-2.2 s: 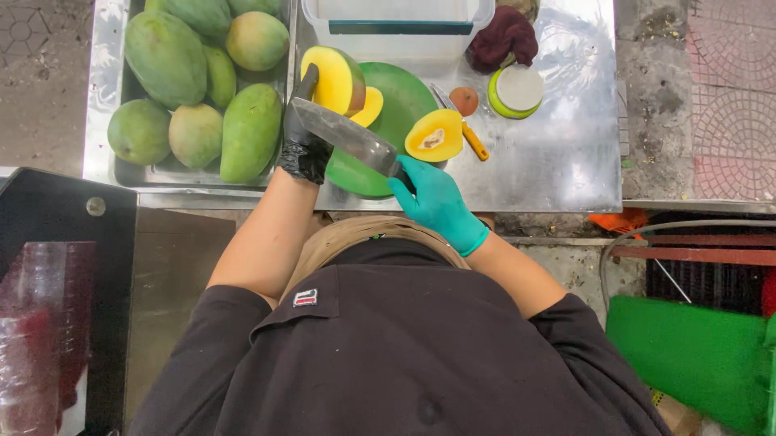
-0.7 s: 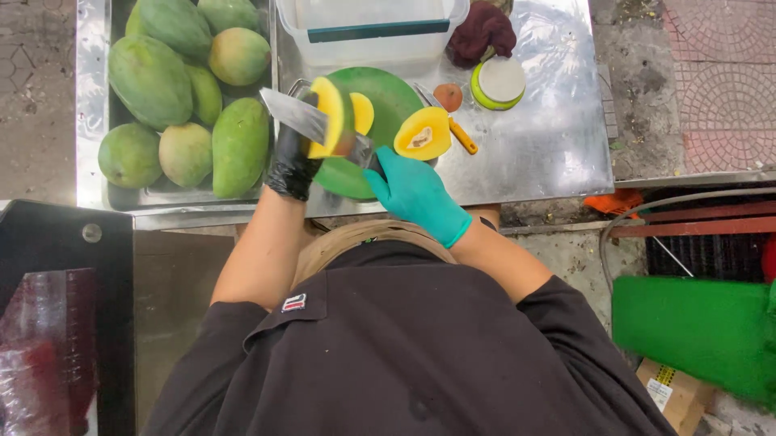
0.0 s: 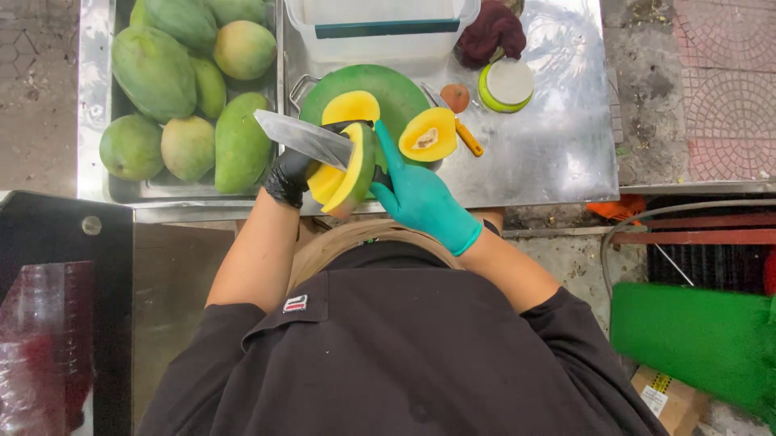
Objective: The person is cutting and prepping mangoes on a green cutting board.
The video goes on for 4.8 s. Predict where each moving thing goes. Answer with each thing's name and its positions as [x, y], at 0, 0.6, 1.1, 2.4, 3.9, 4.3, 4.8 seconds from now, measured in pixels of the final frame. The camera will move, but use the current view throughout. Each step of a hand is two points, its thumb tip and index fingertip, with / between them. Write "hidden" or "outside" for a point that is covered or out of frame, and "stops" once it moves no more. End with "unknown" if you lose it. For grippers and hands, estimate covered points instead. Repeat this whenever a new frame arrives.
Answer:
large black-handled knife: [330, 148] [346, 104] outside [345, 126] [315, 104] [325, 90] [325, 61]
mango piece with exposed seed: [339, 170] [313, 169] [279, 127] [297, 67] [334, 120] [312, 101] [317, 121]
thin mango strip: hidden [379, 75] hidden outside stops
left hand: [329, 123]/[344, 117] [325, 148]/[346, 147] [284, 106]/[308, 96] [280, 62]/[293, 54] [325, 97]/[339, 90] [298, 84]/[308, 68] [310, 97]/[333, 102]
right hand: [375, 176]/[384, 123] [372, 122]/[374, 159] outside [375, 155]/[364, 106] [358, 135]/[352, 79] [353, 128]/[347, 72] [350, 88]/[336, 70]

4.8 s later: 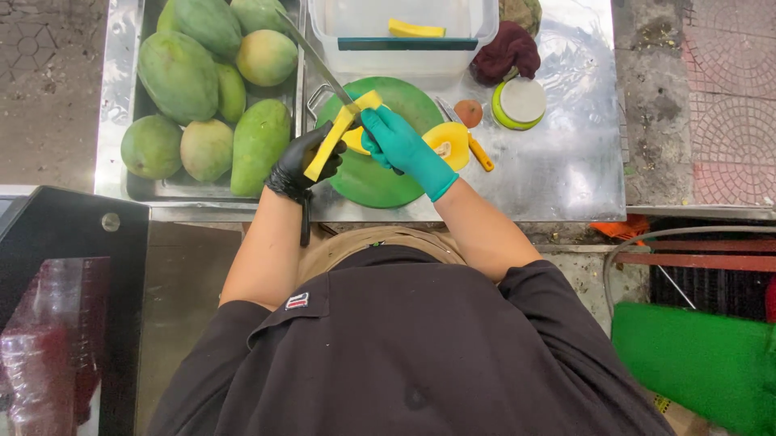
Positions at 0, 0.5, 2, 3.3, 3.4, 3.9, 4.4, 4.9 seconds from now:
large black-handled knife: [339, 92] [424, 21] [565, 146] [393, 165] [390, 166] [381, 150] [386, 163] [385, 173]
mango piece with exposed seed: [327, 145] [302, 187] [550, 167] [530, 166] stops
oval seedless mango cheek: [356, 139] [356, 139] [356, 139] [372, 151] [373, 153] [367, 161] stops
thin mango strip: [365, 102] [397, 14] hidden hidden hidden hidden hidden hidden
left hand: [323, 123]/[344, 128] [302, 170]/[331, 170] [453, 160]/[441, 95] [364, 149]/[352, 141] [364, 152]/[350, 144] [336, 129]/[316, 109] [354, 161]/[342, 184] [360, 166]/[350, 174]
right hand: [362, 117]/[349, 100] [428, 11]/[409, 36] [540, 184]/[578, 166] [405, 192]/[413, 189] [402, 189]/[410, 186] [394, 175]/[402, 170] [402, 180]/[411, 176] [405, 195]/[413, 189]

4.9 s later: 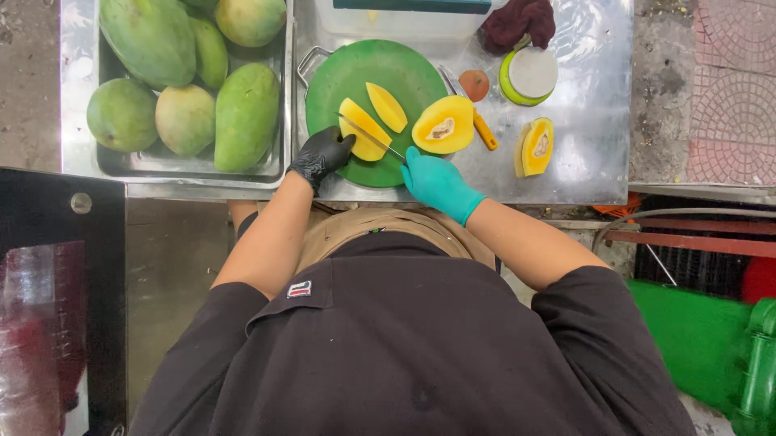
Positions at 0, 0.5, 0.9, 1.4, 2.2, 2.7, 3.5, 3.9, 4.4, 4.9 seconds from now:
large black-handled knife: [381, 144] [371, 132] [429, 118] [331, 73] [564, 14] [518, 117] [435, 120] [412, 117] [402, 113] [375, 141]
mango half with exposed seed: [444, 125] [444, 125] [444, 125] [444, 125] [444, 125] [437, 120] [386, 97] [383, 99] [345, 120] [356, 114]
oval seedless mango cheek: [363, 131] [355, 134] [353, 145] [354, 127] hidden hidden hidden hidden hidden hidden
yellow mango wedge: [387, 107] [387, 107] [387, 107] [353, 86] outside hidden hidden hidden hidden hidden
yellow mango wedge: hidden [364, 111] [364, 111] [334, 100] outside hidden hidden hidden hidden hidden
yellow mango side wedge: hidden hidden hidden hidden hidden hidden hidden [398, 89] [371, 48] [357, 42]
left hand: [353, 136]/[343, 144] [345, 131]/[339, 138] [197, 85]/[159, 64] [347, 110]/[321, 101] [407, 39]/[394, 16] [441, 135]/[431, 103] [384, 112]/[373, 95] [378, 113]/[369, 94] [351, 128]/[337, 108] [347, 122]/[338, 101]
right hand: [402, 168]/[410, 162] [385, 153]/[394, 147] [423, 159]/[434, 158] [349, 109]/[354, 100] [524, 20]/[521, 12] [498, 136]/[487, 137] [436, 149]/[443, 144] [410, 137]/[417, 134] [410, 139]/[410, 123] [391, 170]/[385, 141]

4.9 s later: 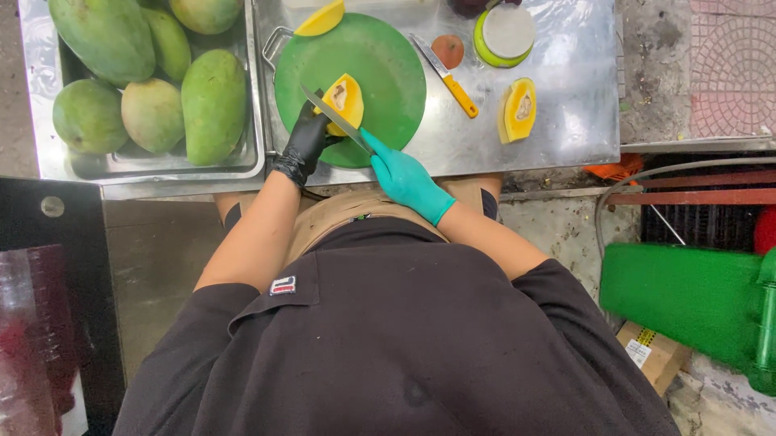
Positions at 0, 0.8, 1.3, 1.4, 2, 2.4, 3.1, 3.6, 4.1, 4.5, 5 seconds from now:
large black-handled knife: [347, 127] [388, 96] stops
small yellow-handled knife: [446, 78] [445, 77] [371, 132] [364, 150] [358, 164] [356, 155] [361, 164] [365, 166] [357, 150] [361, 141] [400, 159]
mango half with exposed seed: [341, 104] [252, 106] [328, 96] [327, 99] [336, 119] [349, 121] [338, 121] [342, 126] [345, 128] [350, 128] [344, 145]
left hand: [330, 113]/[320, 92] [216, 89]/[274, 53] [298, 83]/[340, 49] [299, 85]/[340, 52] [311, 110]/[351, 92] [324, 117]/[359, 101] [313, 113]/[346, 82] [312, 113]/[341, 79] [317, 117]/[342, 85] [320, 111]/[344, 81] [313, 118]/[346, 96]
right hand: [377, 159]/[369, 129] [450, 101]/[457, 75] [411, 136]/[402, 99] [394, 155]/[384, 113] [383, 175]/[364, 127] [377, 170]/[357, 124] [379, 178]/[363, 132] [380, 181]/[364, 135] [369, 167]/[353, 129] [371, 156]/[355, 128] [401, 165]/[380, 149]

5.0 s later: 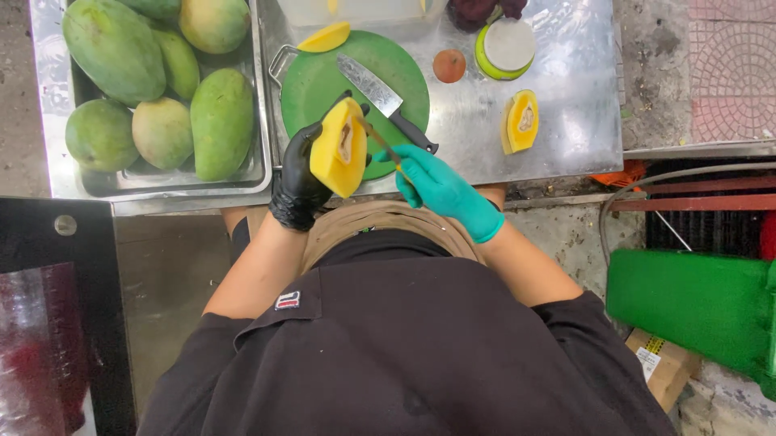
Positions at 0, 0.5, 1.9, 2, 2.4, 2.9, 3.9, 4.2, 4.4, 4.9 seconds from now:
small yellow-handled knife: [395, 161] [402, 147] [410, 169] [409, 172] [401, 179] [398, 181] [375, 178] stops
mango half with exposed seed: [339, 148] [338, 164] [341, 152] [342, 150] [346, 141] [348, 141] [335, 126] stops
left hand: [309, 122]/[342, 98] [313, 139]/[347, 133] [313, 148]/[351, 128] [313, 145]/[349, 126] [316, 142]/[355, 111] [313, 137]/[355, 107] [332, 150]/[323, 99] [315, 132]/[329, 89] [313, 120]/[337, 91] [326, 131]/[337, 96]
right hand: [398, 167]/[377, 150] [414, 150]/[411, 163] [418, 176]/[423, 194] [413, 178]/[419, 198] [404, 179]/[415, 202] [403, 176]/[414, 200] [379, 192]/[386, 209] [382, 182]/[390, 203] [381, 184]/[391, 208] [376, 191]/[387, 211]

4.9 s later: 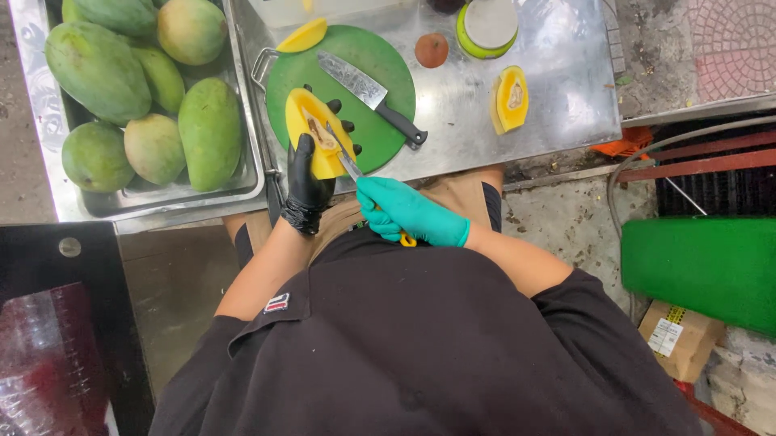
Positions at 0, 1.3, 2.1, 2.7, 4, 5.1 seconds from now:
small yellow-handled knife: [358, 176] [417, 112] [432, 104] stops
mango half with exposed seed: [318, 132] [333, 139] [348, 168] [346, 171] [344, 169] [315, 115]
left hand: [308, 136]/[317, 100] [302, 121]/[328, 106] [340, 133]/[364, 141] [337, 136]/[364, 146] [340, 135]/[366, 146] [332, 115]/[321, 114]
right hand: [361, 190]/[374, 208] [416, 122]/[413, 119] [358, 173]/[331, 132] [353, 179]/[326, 133] [359, 165]/[339, 143] [347, 114]/[339, 110]

